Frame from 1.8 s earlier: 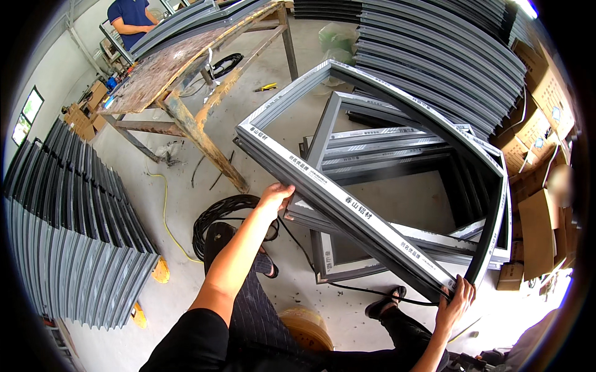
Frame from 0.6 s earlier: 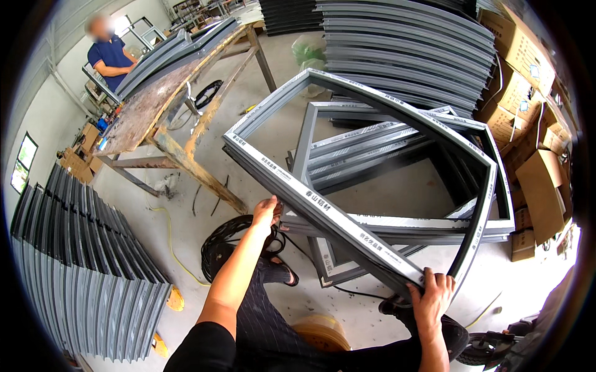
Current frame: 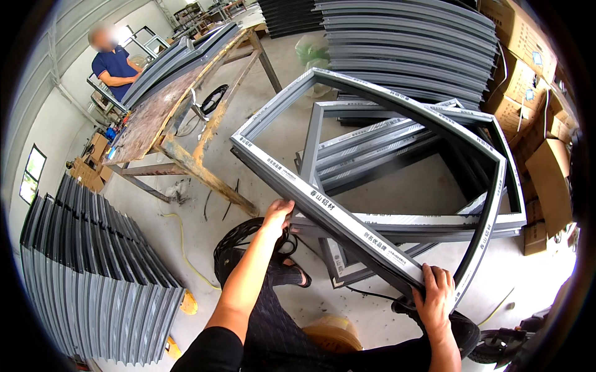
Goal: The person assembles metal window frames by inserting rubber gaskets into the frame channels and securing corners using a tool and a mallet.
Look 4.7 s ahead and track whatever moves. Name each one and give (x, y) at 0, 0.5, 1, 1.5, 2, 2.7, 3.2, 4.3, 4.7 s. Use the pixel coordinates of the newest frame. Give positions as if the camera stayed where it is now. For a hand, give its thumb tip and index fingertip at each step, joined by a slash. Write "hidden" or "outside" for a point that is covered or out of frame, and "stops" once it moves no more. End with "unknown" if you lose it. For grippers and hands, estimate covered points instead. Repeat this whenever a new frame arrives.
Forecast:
grey aluminium window frame: (380, 175) (388, 176) (393, 183) (388, 181) (392, 182) (392, 184) (390, 186) (387, 178) (397, 190)
black rubber gasket strip: (371, 294) (374, 296) (376, 301) (373, 304) (377, 304) (374, 308) (374, 310) (383, 305) (358, 317)
left hand: (293, 199)/(291, 202) (303, 206)/(297, 208) (300, 216)/(301, 224) (308, 209)/(315, 222) (314, 216)/(319, 225) (338, 235)/(339, 240) (361, 253)/(360, 257) (361, 258)/(371, 262) (344, 252)/(352, 261)
right hand: (416, 292)/(429, 265) (417, 290)/(427, 267) (404, 300)/(410, 295) (402, 301)/(408, 299) (401, 303)/(408, 299) (400, 299)/(405, 298) (404, 300)/(404, 295) (425, 286)/(435, 280) (384, 308)/(402, 298)

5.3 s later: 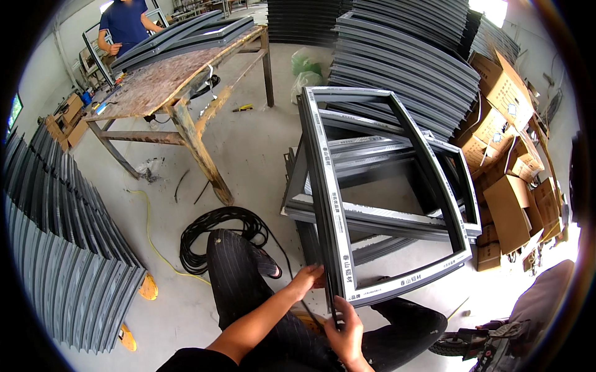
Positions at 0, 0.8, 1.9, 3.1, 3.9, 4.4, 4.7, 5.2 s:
black rubber gasket strip: (317, 316) (303, 285) (305, 293) (310, 300) (303, 292) (287, 275) (310, 276) (304, 274)
left hand: (322, 266)/(328, 272) (302, 220)/(308, 228) (308, 224)/(310, 231) (311, 269)/(314, 272) (307, 285)/(314, 291) (289, 262)/(295, 268) (316, 250)/(321, 256) (308, 274)/(306, 274)
right hand: (329, 320)/(338, 300) (309, 318)/(304, 318) (305, 318)/(301, 318) (312, 316)/(307, 316) (396, 259)/(400, 257) (387, 259)/(391, 272) (407, 242)/(410, 256) (359, 333)/(364, 323)

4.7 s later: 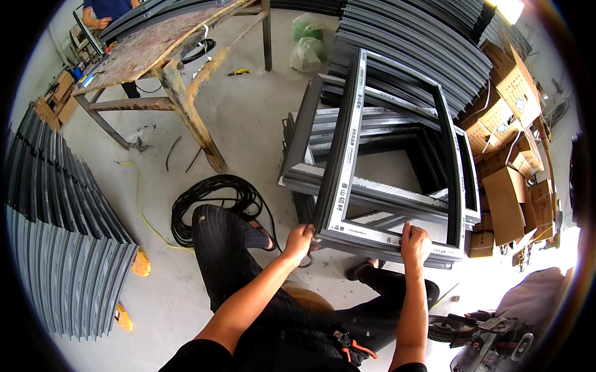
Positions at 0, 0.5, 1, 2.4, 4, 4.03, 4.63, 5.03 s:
orange-handled cutters: (354, 348) (354, 348) (349, 339) (333, 266) (347, 347) (346, 349) (352, 347) (352, 347)
left hand: (312, 225)/(317, 231) (304, 251)/(302, 251) (306, 245)/(306, 252) (306, 251)/(308, 254) (306, 245)/(307, 249) (306, 245)/(306, 249) (304, 229)/(306, 233) (309, 220)/(307, 226)
right hand: (409, 223)/(410, 238) (356, 316)/(361, 307) (336, 340)/(347, 317) (324, 274)/(326, 264) (343, 354)/(355, 341) (345, 352)/(357, 341) (306, 269)/(309, 265) (301, 269)/(299, 270)

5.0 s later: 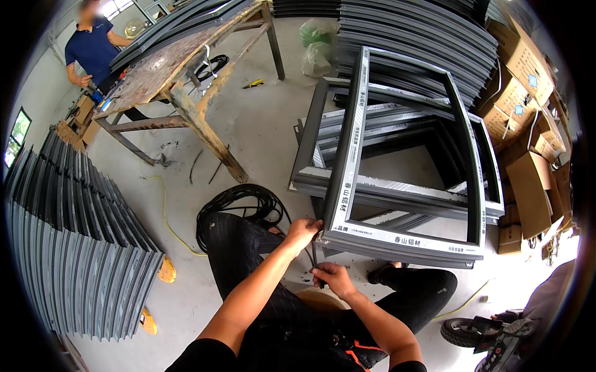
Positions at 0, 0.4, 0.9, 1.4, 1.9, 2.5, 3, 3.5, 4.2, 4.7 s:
grey aluminium window frame: (407, 158) (407, 158) (407, 158) (407, 158) (407, 158) (407, 158) (407, 158) (407, 158) (406, 156) (387, 165)
black rubber gasket strip: (314, 253) (317, 256) (331, 246) (333, 243) (336, 247) (327, 248) (329, 247) (333, 251) (414, 266) (355, 268)
left hand: (320, 222)/(319, 229) (321, 235)/(321, 239) (320, 234)/(325, 238) (324, 235)/(326, 238) (326, 234)/(327, 240) (316, 245)/(317, 244) (319, 238)/(320, 243) (326, 239)/(325, 244) (327, 241)/(329, 247) (279, 208)/(283, 215)
right hand: (313, 271)/(311, 273) (317, 271)/(312, 274) (338, 258)/(343, 254) (344, 251)/(347, 245) (343, 252)/(346, 247) (341, 253)/(345, 248) (341, 253)/(343, 251) (347, 261)/(348, 255) (525, 256)/(527, 248) (416, 249)/(418, 257)

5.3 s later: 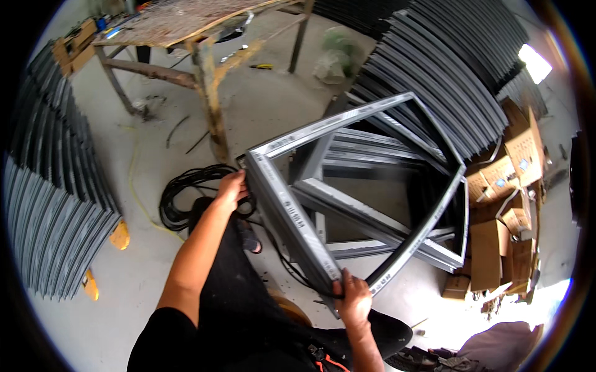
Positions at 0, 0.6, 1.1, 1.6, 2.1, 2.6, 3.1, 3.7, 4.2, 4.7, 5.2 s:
black rubber gasket strip: (293, 270) (303, 258) (300, 267) (312, 297) (315, 302) (312, 303) (312, 298) (311, 298) (309, 300) stops
left hand: (243, 169)/(248, 174) (265, 142)/(269, 149) (264, 139)/(268, 146) (267, 143)/(270, 151) (269, 153)/(271, 159) (273, 170)/(274, 174) (280, 188)/(283, 195) (287, 214)/(286, 220) (296, 241)/(294, 247) (304, 263)/(301, 269) (279, 197)/(279, 199)
right hand: (337, 285)/(347, 272) (339, 267)/(346, 257) (342, 329)/(341, 324) (334, 336)/(329, 340) (333, 330)/(328, 334) (326, 329)/(321, 330) (326, 325)/(319, 327) (324, 319)/(318, 320) stops

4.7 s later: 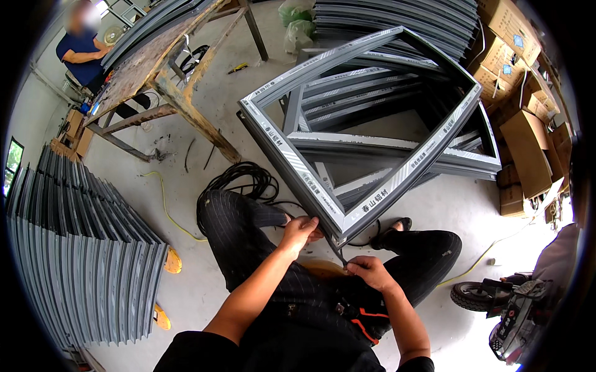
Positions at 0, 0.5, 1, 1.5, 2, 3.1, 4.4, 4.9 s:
grey aluminium window frame: (361, 126) (361, 126) (361, 126) (361, 126) (357, 128) (372, 110) (356, 112) (356, 112)
black rubber gasket strip: (337, 253) (339, 255) (340, 255) (340, 249) (336, 254) (307, 224) (296, 215) (294, 215)
orange-handled cutters: (363, 322) (363, 322) (363, 322) (363, 322) (363, 322) (363, 322) (344, 279) (328, 228)
left hand: (316, 215)/(318, 223) (276, 164)/(277, 166) (317, 217)/(319, 218) (328, 231)/(329, 235) (331, 239)/(339, 241) (298, 205)/(307, 214) (297, 216)/(303, 223) (295, 218)/(301, 225)
right hand: (348, 266)/(347, 267) (353, 268)/(352, 268) (349, 269)/(352, 267) (351, 264)/(356, 263) (387, 190)/(390, 185) (371, 172)/(373, 162) (341, 285)/(339, 275) (329, 242)/(325, 228)

